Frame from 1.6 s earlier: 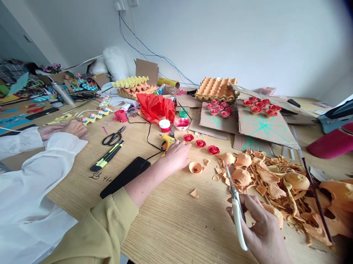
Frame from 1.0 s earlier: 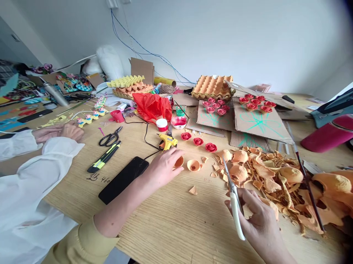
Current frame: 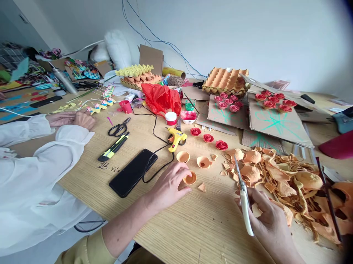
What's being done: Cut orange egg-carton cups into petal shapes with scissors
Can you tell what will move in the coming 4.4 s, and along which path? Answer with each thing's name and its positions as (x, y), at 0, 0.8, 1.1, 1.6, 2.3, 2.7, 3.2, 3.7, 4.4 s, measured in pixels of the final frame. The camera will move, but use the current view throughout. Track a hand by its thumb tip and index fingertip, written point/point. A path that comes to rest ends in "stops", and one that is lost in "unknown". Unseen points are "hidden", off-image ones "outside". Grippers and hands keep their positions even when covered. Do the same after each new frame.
white-handled scissors: (243, 192) (242, 196) (240, 197) (240, 201) (241, 204) (242, 204) (237, 202) (237, 201) (237, 207)
small orange egg-carton cup: (190, 178) (194, 178) (209, 168) (227, 174) (229, 176) (228, 177) (220, 170) (222, 175) (223, 182)
left hand: (189, 189)/(192, 178) (191, 184)/(191, 186) (203, 166)/(204, 165) (220, 165)/(224, 171) (222, 171)/(226, 173) (221, 171)/(225, 173) (222, 173)/(221, 169) (229, 181)/(228, 175) (235, 193)/(238, 181)
right hand: (237, 199)/(243, 207) (236, 202)/(239, 207) (234, 206)/(236, 213) (236, 212)/(233, 218) (236, 212)/(233, 214) (239, 216)/(235, 219) (232, 211)/(235, 220) (232, 210)/(238, 215) (231, 214)/(244, 219)

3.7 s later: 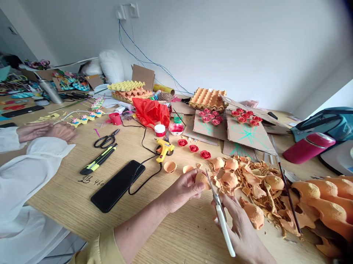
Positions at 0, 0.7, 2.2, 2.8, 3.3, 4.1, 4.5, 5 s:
white-handled scissors: (218, 205) (218, 211) (217, 207) (219, 208) (229, 199) (228, 201) (224, 201) (217, 217)
small orange egg-carton cup: (202, 180) (202, 186) (199, 183) (201, 183) (202, 176) (181, 189) (179, 189) (184, 189)
left hand: (206, 184)/(208, 181) (211, 194)/(215, 185) (209, 194)/(206, 160) (208, 194)/(202, 155) (206, 187)/(207, 169) (182, 201)/(185, 185) (178, 201)/(182, 180) (179, 199)/(182, 185)
right hand: (213, 214)/(219, 219) (213, 219)/(223, 221) (214, 214)/(226, 220) (215, 213)/(228, 222) (223, 204)/(229, 212) (223, 206)/(220, 214) (219, 209)/(223, 220) (215, 225)/(227, 233)

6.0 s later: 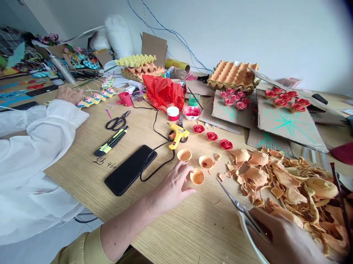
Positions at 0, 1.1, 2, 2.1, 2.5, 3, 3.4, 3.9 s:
white-handled scissors: (243, 213) (243, 213) (264, 205) (268, 205) (262, 200) (261, 201) stops
small orange egg-carton cup: (184, 155) (184, 155) (184, 155) (185, 157) (187, 156) (193, 150) hidden hidden
small orange egg-carton cup with a hole: (206, 162) (206, 162) (206, 162) (206, 162) (206, 162) (206, 162) (208, 163) (204, 145)
left hand: (192, 190)/(195, 176) (194, 188)/(196, 180) (181, 165)/(185, 157) (183, 167)/(188, 155) (182, 165)/(194, 156) (189, 156)/(199, 148) (207, 168)/(218, 159) (205, 152)/(212, 142)
right hand: (240, 225)/(255, 237) (241, 222)/(251, 233) (256, 215)/(259, 217) (260, 213)/(262, 219) (254, 208)/(262, 220) (253, 208)/(262, 221) stops

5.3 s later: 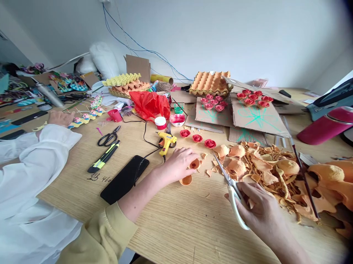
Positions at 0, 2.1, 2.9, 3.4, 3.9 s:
white-handled scissors: (232, 188) (231, 181) (268, 170) (274, 180) (284, 183)
larger ragged orange egg-carton cup: (254, 200) (254, 200) (254, 200) (254, 200) (266, 193)
right hand: (228, 193)/(240, 205) (234, 191)/(245, 204) (263, 180)/(275, 189) (267, 196)/(283, 196) (272, 198)/(292, 199)

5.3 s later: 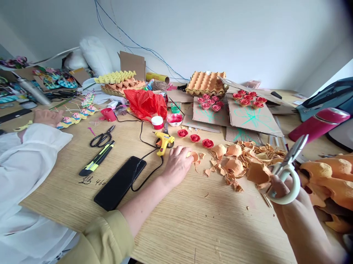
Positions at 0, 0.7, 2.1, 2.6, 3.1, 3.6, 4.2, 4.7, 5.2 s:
white-handled scissors: (287, 169) (242, 177) (240, 177) (234, 183) (226, 187) (222, 190) (234, 186) (297, 175) (236, 186)
larger ragged orange egg-carton cup: (258, 173) (231, 192) (211, 185) (208, 176) (200, 167) (206, 174) (220, 166) (307, 145) (223, 163)
left hand: (190, 162)/(192, 164) (207, 181)/(208, 190) (215, 199)/(210, 178) (199, 169)/(207, 175) (193, 162)/(203, 172) (198, 169)/(199, 172) (201, 167)/(207, 179) (209, 164)/(206, 174) (218, 180)/(210, 148)
right hand: (267, 172)/(263, 169) (239, 182)/(227, 180) (228, 186)/(225, 182) (226, 191)/(224, 189) (220, 195)/(223, 200) (219, 199)/(224, 198) (227, 191)/(231, 195) (293, 179)/(271, 174) (230, 190)/(235, 197)

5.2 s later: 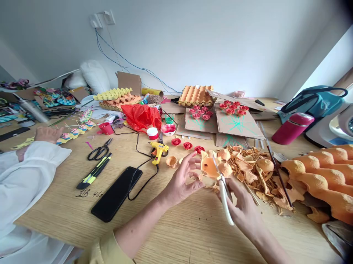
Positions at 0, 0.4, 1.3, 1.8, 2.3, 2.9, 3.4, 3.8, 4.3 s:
white-handled scissors: (223, 187) (213, 190) (215, 194) stops
larger ragged orange egg-carton cup: (210, 166) (199, 174) (201, 179) (200, 177) (200, 179) (197, 174) (194, 174) (197, 181) (196, 179)
left hand: (205, 182)/(197, 153) (202, 186)/(196, 165) (203, 191)/(195, 172) (202, 191)/(195, 174) (201, 191)/(197, 174) (195, 182)/(198, 164) (189, 171)/(194, 166) (193, 177)/(199, 173) (189, 173)/(197, 172)
right hand: (218, 191)/(222, 197) (210, 196)/(216, 200) (212, 198)/(218, 205) (211, 198)/(218, 206) (211, 198)/(217, 206) (210, 195)/(218, 206) (211, 197)/(217, 202) (211, 201)/(216, 200) (211, 198)/(220, 207)

